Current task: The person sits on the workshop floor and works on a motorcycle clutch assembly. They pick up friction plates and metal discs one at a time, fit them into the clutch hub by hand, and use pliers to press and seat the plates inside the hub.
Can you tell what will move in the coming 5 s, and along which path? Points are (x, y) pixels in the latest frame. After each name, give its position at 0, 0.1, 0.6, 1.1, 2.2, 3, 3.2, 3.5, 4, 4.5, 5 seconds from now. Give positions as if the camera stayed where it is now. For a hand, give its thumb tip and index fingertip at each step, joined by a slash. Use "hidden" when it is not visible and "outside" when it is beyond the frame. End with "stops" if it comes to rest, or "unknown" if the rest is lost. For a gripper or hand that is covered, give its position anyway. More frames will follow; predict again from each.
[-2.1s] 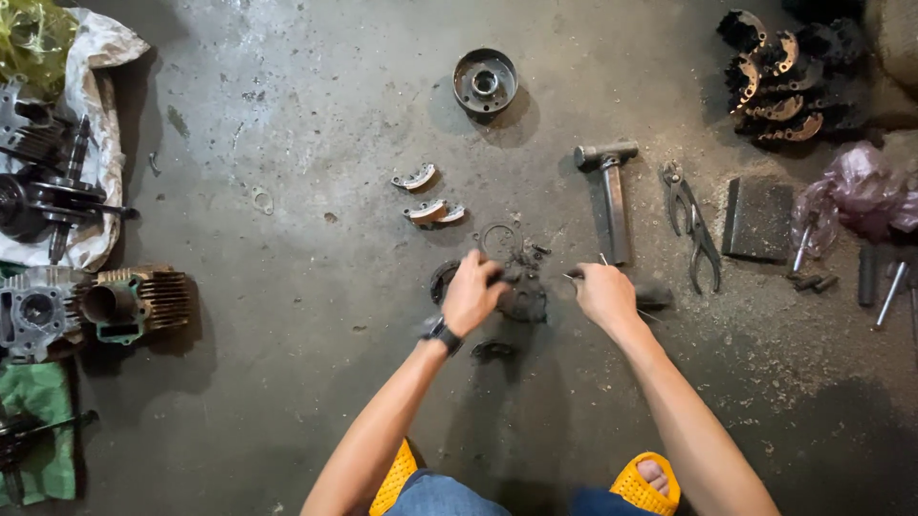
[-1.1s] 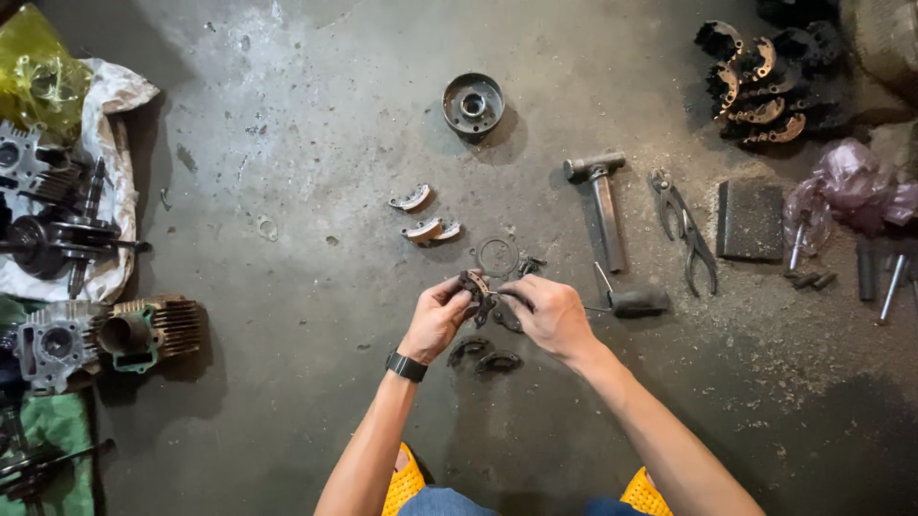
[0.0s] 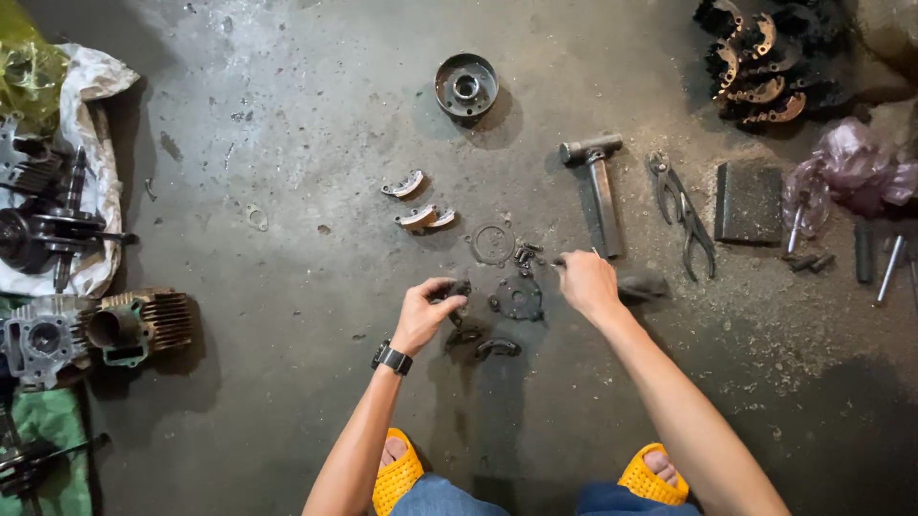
worn black clutch shoe: (498, 347) (498, 347) (490, 334) (568, 298) (675, 243) hidden hidden hidden hidden hidden hidden
worn black clutch shoe: (462, 338) (462, 338) (472, 333) (480, 312) (627, 250) (629, 249) (625, 265) hidden hidden hidden hidden
worn black clutch shoe: (453, 291) (450, 299) (469, 323) (470, 307) (604, 245) (603, 246) (608, 251) hidden hidden hidden hidden
thin metal rod tool: (552, 262) (562, 269) (599, 308) stops
left hand: (460, 301)/(457, 287) (459, 308)/(454, 292) (467, 340)/(467, 311) (471, 322)/(472, 297) (582, 256)/(606, 231) (589, 264)/(606, 236) (586, 267)/(604, 241) (605, 264)/(628, 223) (588, 288)/(598, 257) (418, 257)/(411, 249) (413, 232)/(411, 219)
right hand: (561, 271)/(564, 267) (563, 276)/(566, 272) (503, 351)/(497, 330) (544, 293)/(549, 283) (620, 227)/(585, 223) (702, 134)/(689, 141) (600, 265)/(580, 263) (659, 191)/(642, 194) (654, 135)/(648, 121) (521, 268)/(523, 263) (520, 304)/(520, 302)

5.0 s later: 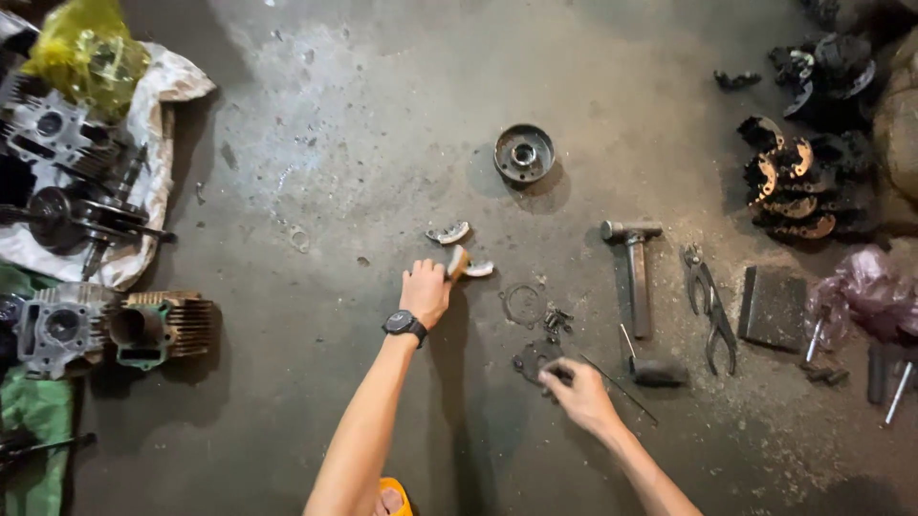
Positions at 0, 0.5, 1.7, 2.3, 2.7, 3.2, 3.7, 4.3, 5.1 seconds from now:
silver clutch shoe with tan lining: (458, 262) (535, 385) (531, 396) (531, 417) (531, 417) (577, 401) (550, 415) (546, 408) (546, 408)
silver clutch shoe with tan lining: (479, 269) (479, 269) (479, 269) (509, 348) (541, 394) (535, 406) (476, 372) (476, 372) (465, 365)
silver clutch shoe with tan lining: (449, 234) (449, 234) (449, 234) (449, 234) (449, 234) (449, 234) (449, 234) (485, 289) hidden
left hand: (444, 284)/(444, 272) (522, 387)/(512, 395) (512, 348)/(507, 332) (493, 353)/(489, 363) (533, 393)/(525, 390) (540, 415)/(513, 398) (471, 345)/(457, 318) (458, 293)/(461, 308) (513, 379)/(510, 374)
right hand: (543, 378)/(542, 375) (531, 401)/(527, 380) (536, 405)/(532, 389) (533, 384)/(539, 354) (545, 404)/(548, 377) (569, 376)/(574, 362) (539, 406)/(540, 390) (552, 349)/(553, 339) (543, 380)/(544, 366)

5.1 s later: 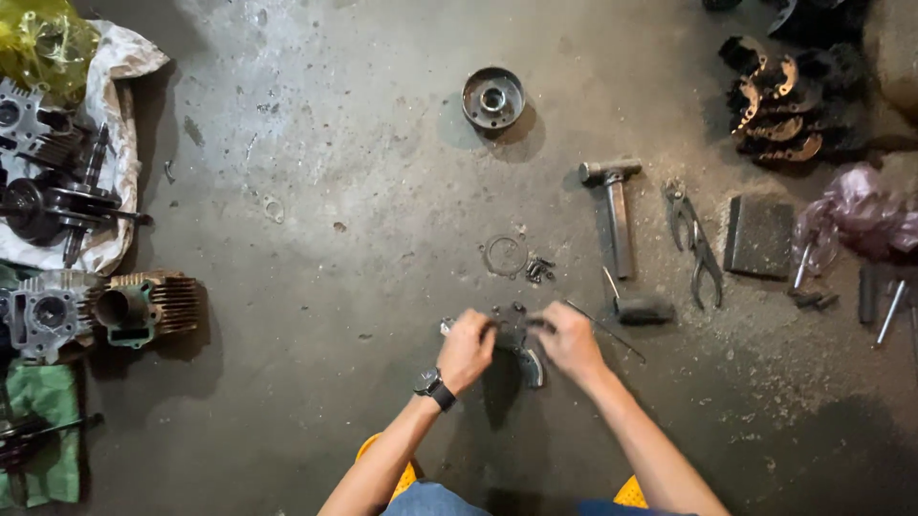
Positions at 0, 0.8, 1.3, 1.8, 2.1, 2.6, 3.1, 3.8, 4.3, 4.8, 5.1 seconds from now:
silver clutch shoe with tan lining: (449, 330) (454, 298) stops
small dark coil spring: hidden hidden hidden hidden hidden hidden hidden hidden (545, 274) (500, 309) (469, 313)
left hand: (498, 339)/(496, 335) (475, 332)/(478, 309) (473, 331)/(474, 311) (471, 333)/(473, 312) (472, 331)/(472, 311) (493, 324)/(491, 312) (482, 326)/(481, 316) (508, 346)/(509, 333) (508, 345)/(507, 330) (494, 310)/(498, 313) (462, 307)/(472, 311)
right hand: (528, 337)/(527, 324) (546, 286)/(556, 276) (506, 312)/(508, 300) (532, 302)/(526, 282) (548, 288)/(551, 277) (521, 319)/(523, 307) (514, 342)/(519, 336) (532, 313)/(541, 314) (541, 279)/(552, 274) (504, 319)/(507, 303) (501, 327)/(498, 314)

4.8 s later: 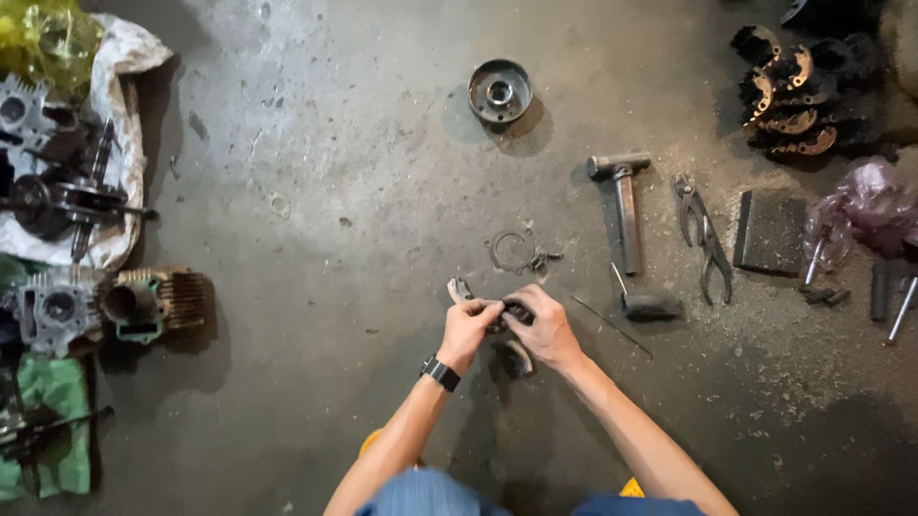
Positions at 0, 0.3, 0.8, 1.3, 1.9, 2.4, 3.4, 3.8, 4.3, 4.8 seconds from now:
dark round clutch backing plate: (505, 324) (505, 324) (501, 327) (487, 332) (495, 331) (507, 338) (506, 343) (507, 342) (509, 342) (506, 331)
silver clutch shoe with tan lining: (519, 355) (519, 355) (519, 355) (519, 355) (519, 355) (519, 355) (541, 376) (543, 375) (543, 364) (513, 355)
silver clutch shoe with tan lining: (459, 291) (459, 291) (459, 291) (449, 307) (479, 301) (496, 309) (476, 338) (480, 335) (484, 344) (484, 310)
silver clutch shoe with tan lining: (541, 329) (541, 329) (541, 329) (541, 329) (534, 324) (528, 321) (514, 310) (516, 308) (509, 314) (524, 309)
small dark coil spring: (503, 305) (472, 310) (445, 323) (473, 322) hidden hidden (484, 321) (485, 320) (488, 318) (500, 305)
left hand: (497, 306)/(502, 309) (465, 303)/(475, 307) (436, 316)/(445, 314) (462, 314)/(439, 290) (480, 318)/(474, 279) (491, 324)/(498, 292) (487, 371)/(474, 316) (483, 373)/(474, 316) (482, 370)/(479, 314) (511, 367)/(477, 297)
right hand: (507, 316)/(510, 300) (504, 324)/(501, 311) (485, 338)/(479, 326) (494, 352)/(481, 338) (497, 325)/(502, 313) (531, 320)/(546, 315) (521, 338)/(520, 324) (520, 334)/(523, 323) (525, 322)/(538, 321) (529, 322)/(538, 314)

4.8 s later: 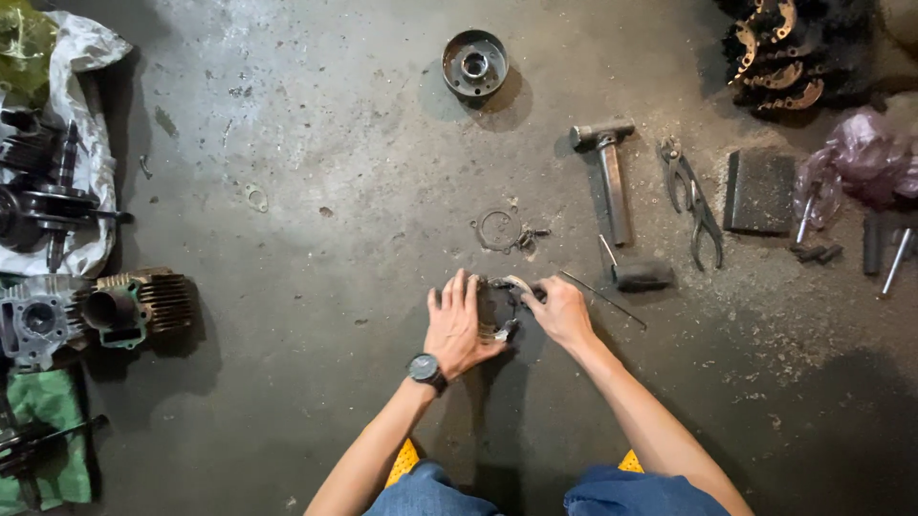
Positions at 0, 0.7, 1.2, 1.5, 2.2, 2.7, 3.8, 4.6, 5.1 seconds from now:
dark round clutch backing plate: (501, 308) (501, 309) (508, 300) (513, 299) (503, 303) (513, 343) (504, 328) (529, 316) (490, 304)
silver clutch shoe with tan lining: (505, 333) (504, 334) (486, 312) (495, 313) (516, 322) (535, 327) (526, 340) (517, 353) (497, 337)
silver clutch shoe with tan lining: (475, 288) (483, 292) (510, 272) (518, 271) (508, 275) hidden (511, 288) (505, 277) (488, 275)
silver clutch shoe with tan lining: (519, 285) (522, 291) hidden hidden hidden hidden hidden (572, 308) (536, 304)
left hand: (508, 344)/(471, 275) (493, 349)/(477, 280) (464, 326)/(463, 298) (466, 322)/(468, 300) (522, 357)/(513, 258) (512, 386)/(515, 296) (526, 402)/(493, 281) (521, 364)/(483, 274) (462, 322)/(450, 282)
right hand: (526, 298)/(535, 290) (511, 305)/(536, 293) (538, 334)/(516, 274) (485, 329)/(517, 267) (515, 336)/(510, 258) (544, 289)/(514, 293) (541, 330)/(504, 279) (589, 279)/(538, 277) (475, 329)/(490, 271)

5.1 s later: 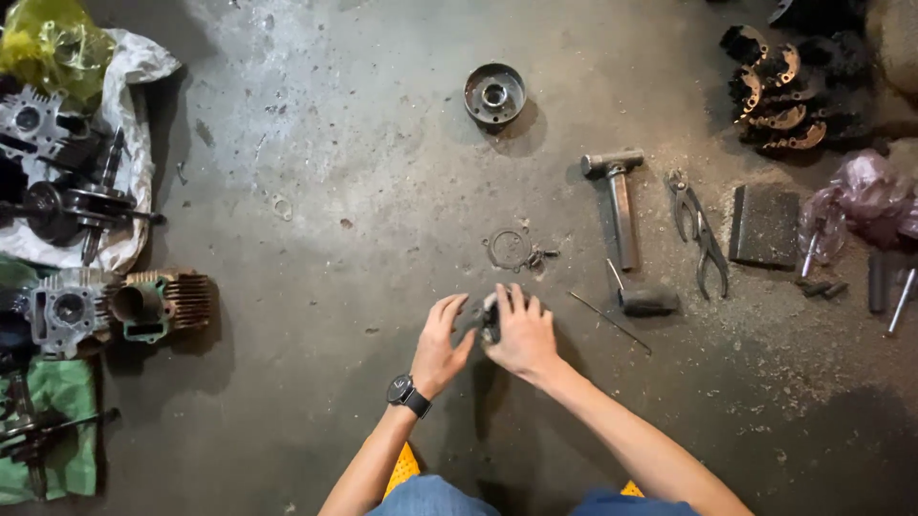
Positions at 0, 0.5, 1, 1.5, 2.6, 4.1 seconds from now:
silver clutch shoe with tan lining: (511, 349) (493, 337) (490, 331) (491, 325) hidden hidden
silver clutch shoe with tan lining: (503, 288) (488, 287) (489, 285) (493, 285) (494, 280) (512, 311)
silver clutch shoe with tan lining: (552, 317) (523, 315) (529, 309) (535, 303) (531, 298) (524, 349)
small dark coil spring: (549, 254) (554, 255) (508, 311) (512, 325) hidden hidden
left hand: (476, 334)/(467, 293) (476, 327)/(474, 302) (502, 324)/(497, 316) (501, 332)/(498, 328) (509, 326)/(506, 319) (522, 358)/(487, 300)
right hand: (487, 342)/(504, 286) (555, 264)/(556, 253) (516, 310)/(512, 304) (519, 316)/(536, 289) (525, 323)/(525, 311) (538, 280)/(533, 264)

